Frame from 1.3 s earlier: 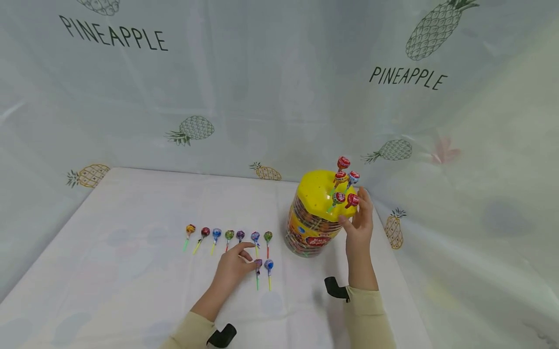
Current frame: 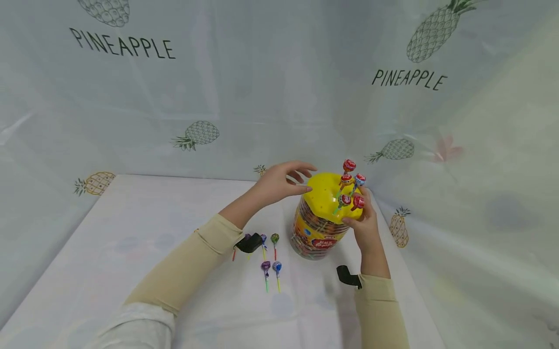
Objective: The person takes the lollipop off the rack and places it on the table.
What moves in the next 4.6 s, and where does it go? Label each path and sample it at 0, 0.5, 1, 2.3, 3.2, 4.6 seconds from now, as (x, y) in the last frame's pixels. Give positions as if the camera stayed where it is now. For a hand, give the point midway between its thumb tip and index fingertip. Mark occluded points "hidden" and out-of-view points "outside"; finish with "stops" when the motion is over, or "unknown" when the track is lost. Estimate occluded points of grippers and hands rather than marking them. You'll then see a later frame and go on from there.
red lollipop with red stick: (348, 167) (348, 167) (348, 167) (350, 165) (322, 168) (249, 246)
left hand: (316, 180) (339, 162) (358, 168) (359, 164) (327, 164) (252, 244)

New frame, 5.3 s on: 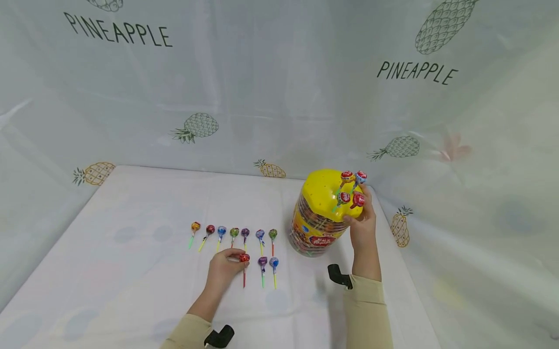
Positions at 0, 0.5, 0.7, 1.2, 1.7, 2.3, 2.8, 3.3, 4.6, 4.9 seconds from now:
left hand: (246, 262) (247, 263) (247, 262) (247, 263) (251, 263) (247, 263) (246, 262) (264, 227) (345, 179) (353, 178)

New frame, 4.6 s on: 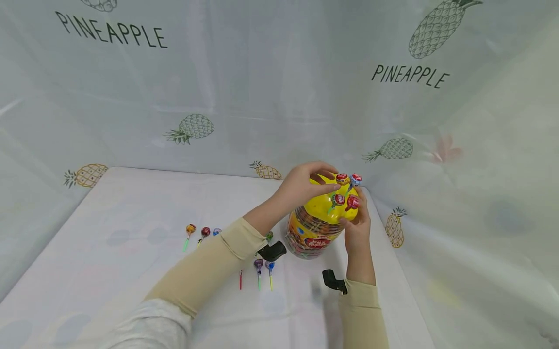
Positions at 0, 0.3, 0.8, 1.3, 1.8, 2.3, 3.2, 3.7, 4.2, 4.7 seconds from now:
orange lollipop with green stick: (342, 179) (342, 179) (340, 177) (324, 173) (282, 202) (252, 222) (217, 251) (219, 265) (224, 263) (225, 264)
left hand: (341, 180) (348, 180) (350, 179) (331, 173) (285, 201) (254, 223) (218, 254) (219, 269) (223, 268) (224, 267)

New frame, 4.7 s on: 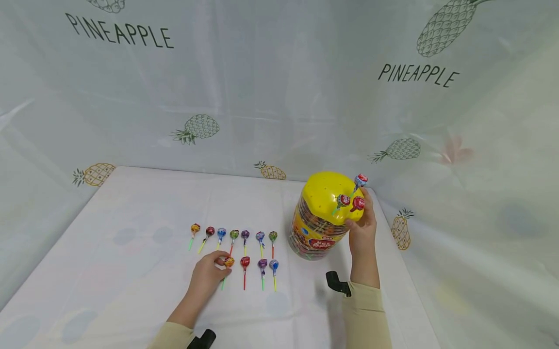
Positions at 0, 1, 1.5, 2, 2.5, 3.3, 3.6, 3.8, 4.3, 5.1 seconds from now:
green lollipop with green stick: (343, 202) (343, 202) (343, 202) (343, 202) (345, 203) (330, 196) (294, 209) (273, 218) (234, 231) (213, 255)
left hand: (228, 267) (234, 219) (288, 209) (333, 208) (348, 206) (338, 198) (301, 212) (278, 219) (239, 234) (211, 258)

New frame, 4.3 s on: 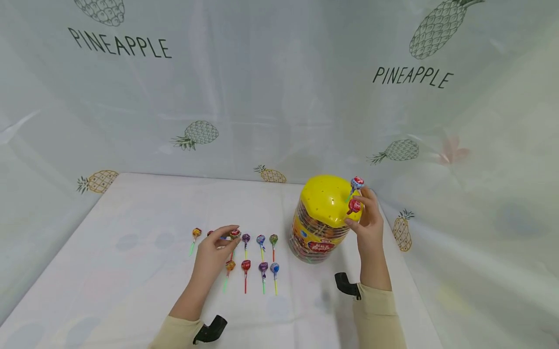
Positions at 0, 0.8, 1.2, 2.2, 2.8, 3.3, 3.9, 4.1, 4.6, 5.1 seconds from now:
green lollipop with green stick: (234, 235) (213, 258) stops
left hand: (238, 237) (212, 262) (213, 267) (213, 268) (219, 251) (273, 225) (327, 202) (338, 200) (359, 187) (363, 187)

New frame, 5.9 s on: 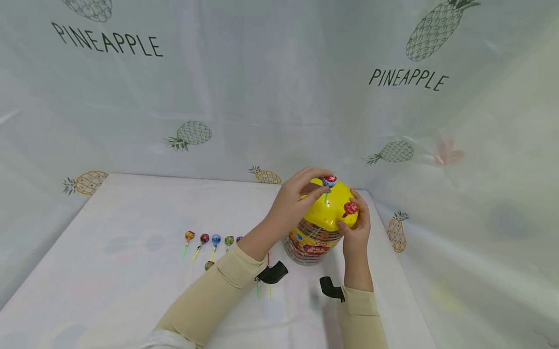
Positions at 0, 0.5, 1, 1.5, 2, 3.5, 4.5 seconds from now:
blue lollipop with green stick: (329, 182) (291, 206) (250, 221) (217, 234) (188, 243) (194, 267) (194, 267)
left hand: (334, 184) (293, 207) (251, 223) (216, 233) (189, 246) (194, 271) (198, 241)

